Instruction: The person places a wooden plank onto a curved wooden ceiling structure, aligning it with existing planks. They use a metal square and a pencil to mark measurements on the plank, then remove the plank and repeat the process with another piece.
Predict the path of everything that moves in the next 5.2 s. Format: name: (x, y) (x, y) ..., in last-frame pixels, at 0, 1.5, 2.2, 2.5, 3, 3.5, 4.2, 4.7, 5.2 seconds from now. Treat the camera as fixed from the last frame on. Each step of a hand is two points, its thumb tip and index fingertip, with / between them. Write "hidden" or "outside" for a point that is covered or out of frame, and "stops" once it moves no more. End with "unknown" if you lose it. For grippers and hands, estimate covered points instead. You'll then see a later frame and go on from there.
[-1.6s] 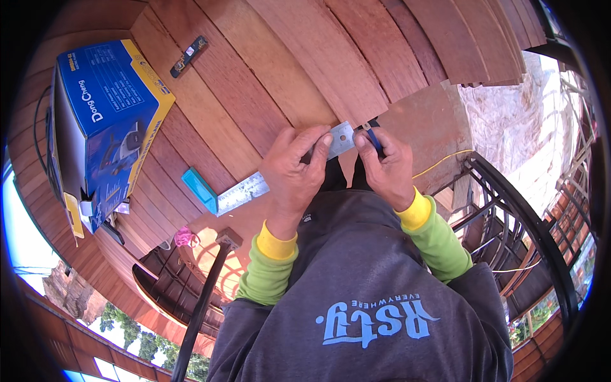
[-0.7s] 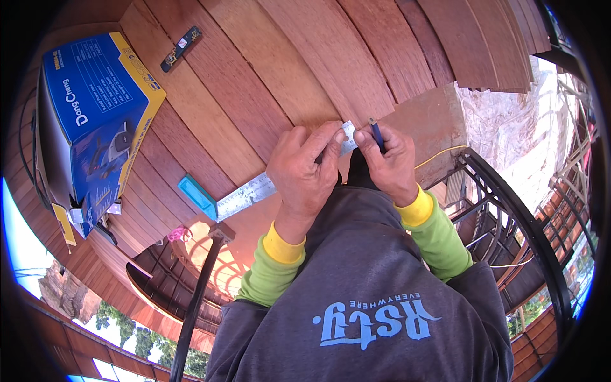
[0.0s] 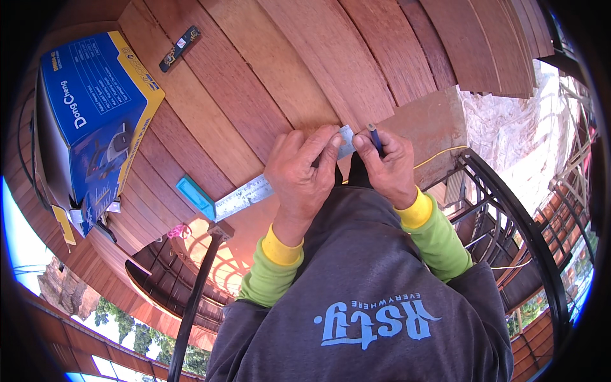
blue carpenter pencil: (376, 140) (377, 140) (377, 139) (401, 135) (411, 144) (394, 124) stops
right hand: (356, 137)/(357, 142) (355, 137)/(355, 144) (356, 136)/(356, 145) (382, 132)/(370, 141) (384, 135)/(380, 125) (362, 124)/(365, 122) stops

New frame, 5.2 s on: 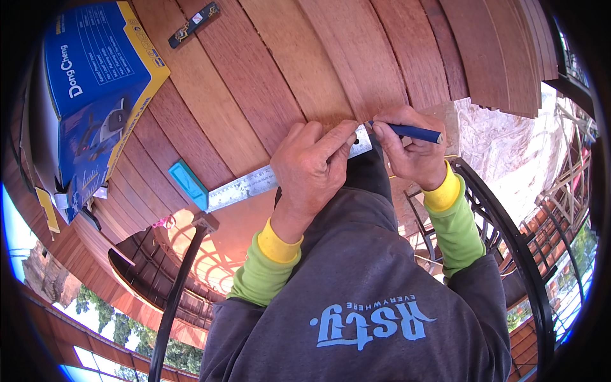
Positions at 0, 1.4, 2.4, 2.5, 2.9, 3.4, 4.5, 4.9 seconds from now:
metal square with teal handle: (262, 180) (263, 180) (214, 198) (215, 198) (221, 207) (220, 210) (220, 212) (219, 203)
blue carpenter pencil: (407, 131) (407, 129) (426, 148) (427, 151) (409, 120) (393, 100) (404, 104) (462, 156)
left hand: (348, 140)/(353, 126) (349, 138)/(351, 123) (281, 100)/(278, 92) (284, 102)/(280, 94) (300, 104)/(296, 95) (306, 104)/(296, 94) (303, 105)/(297, 96) (294, 94)/(283, 87)
right hand: (375, 125)/(380, 126) (375, 123)/(378, 124) (412, 148)/(400, 141) (414, 149)/(399, 143) (389, 123)/(384, 120) (371, 109)/(373, 109) (381, 107)/(381, 110) (460, 146)/(441, 140)

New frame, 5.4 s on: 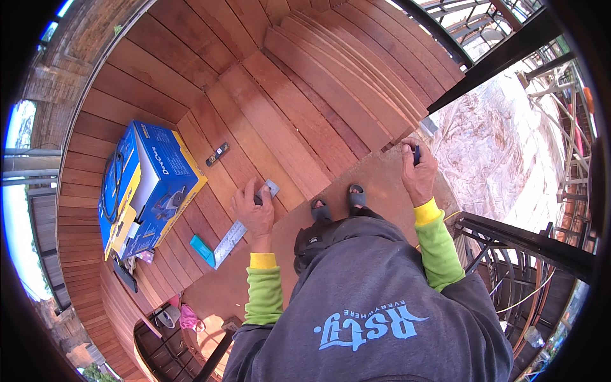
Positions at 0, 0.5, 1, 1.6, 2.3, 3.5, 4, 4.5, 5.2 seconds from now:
metal square with teal handle: (235, 232) (284, 184) stops
blue carpenter pencil: (416, 155) (379, 152) (381, 142) (378, 155) (336, 203) (333, 190) stops
reddish wooden plank: (334, 88) (324, 84) (321, 91) (312, 113) (275, 143) (270, 136) stops
left hand: (266, 187)/(258, 182) (357, 148)/(348, 142) (364, 118)/(362, 133) (292, 101)/(304, 104) (265, 137)/(266, 140) (254, 127)/(251, 134) stops
right hand: (407, 147)/(405, 143) (381, 155)/(387, 134) (375, 148)/(380, 135) (363, 158)/(363, 171) (323, 206)/(325, 213) (318, 192)/(316, 194) (318, 194)/(316, 199) stops

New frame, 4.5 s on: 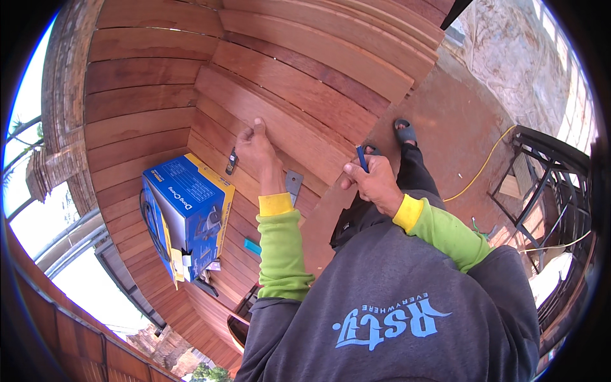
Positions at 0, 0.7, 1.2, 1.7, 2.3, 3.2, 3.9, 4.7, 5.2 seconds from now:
blue carpenter pencil: (362, 159) (360, 158) (358, 160) (365, 158) (344, 170) (345, 171) (372, 162) (370, 159) (368, 158)
left hand: (258, 119)/(259, 127) (259, 119)/(260, 129) (258, 118)/(257, 127) (260, 116)/(260, 127) (260, 116)/(260, 127) (262, 116)/(251, 113) stops
right hand: (346, 165)/(346, 173) (347, 164)/(349, 175) (346, 163)/(349, 174) (350, 164)/(359, 162) (338, 185)/(341, 144) (338, 185)/(342, 144) (355, 172)/(358, 152) (356, 163)/(358, 153) (362, 159)/(361, 151)

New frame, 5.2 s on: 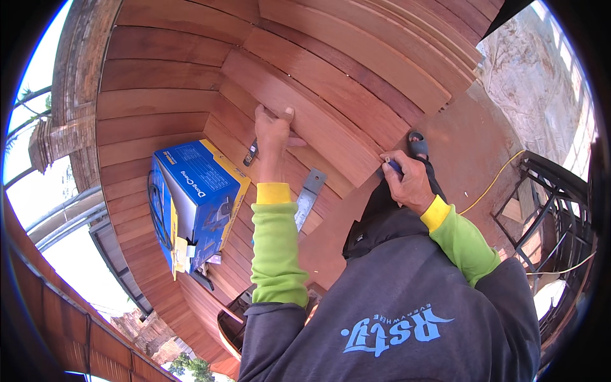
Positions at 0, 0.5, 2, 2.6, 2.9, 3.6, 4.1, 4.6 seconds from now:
blue carpenter pencil: (393, 165) (307, 54) (241, 38) (239, 39) (242, 35) (325, 93) (388, 151) (367, 132)
left hand: (290, 107)/(272, 102) (294, 110)/(265, 105) (299, 117)/(272, 112) (298, 115)/(272, 110) (298, 112)/(273, 103) (296, 113)/(270, 107) (292, 111)/(265, 104) (291, 109)/(267, 103)
right hand: (387, 166)/(387, 157) (296, 52)/(299, 60) (234, 42)/(242, 45) (232, 42)/(242, 45) (236, 41)/(247, 43) (318, 98)/(326, 100) (380, 155)/(380, 154) (362, 139)/(366, 141)

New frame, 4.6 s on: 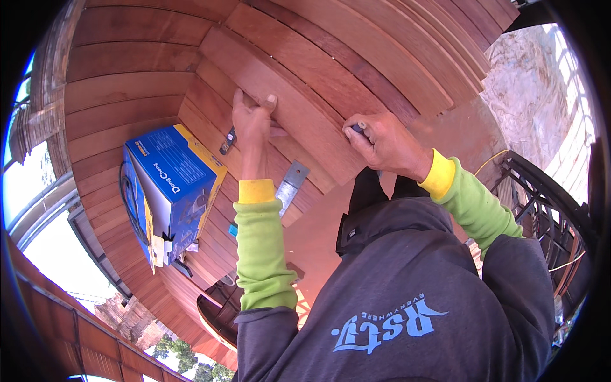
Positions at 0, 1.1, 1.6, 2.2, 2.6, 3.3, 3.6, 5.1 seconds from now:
blue carpenter pencil: (357, 129) (352, 128) (384, 163) (292, 72) (386, 168) (358, 133) (319, 96) (253, 36)
right hand: (351, 136)/(355, 137) (346, 136)/(349, 132) (375, 167)/(375, 160) (289, 81)/(294, 78) (378, 170)/(376, 163) (350, 141)/(351, 133) (319, 107)/(319, 102) (249, 47)/(261, 46)

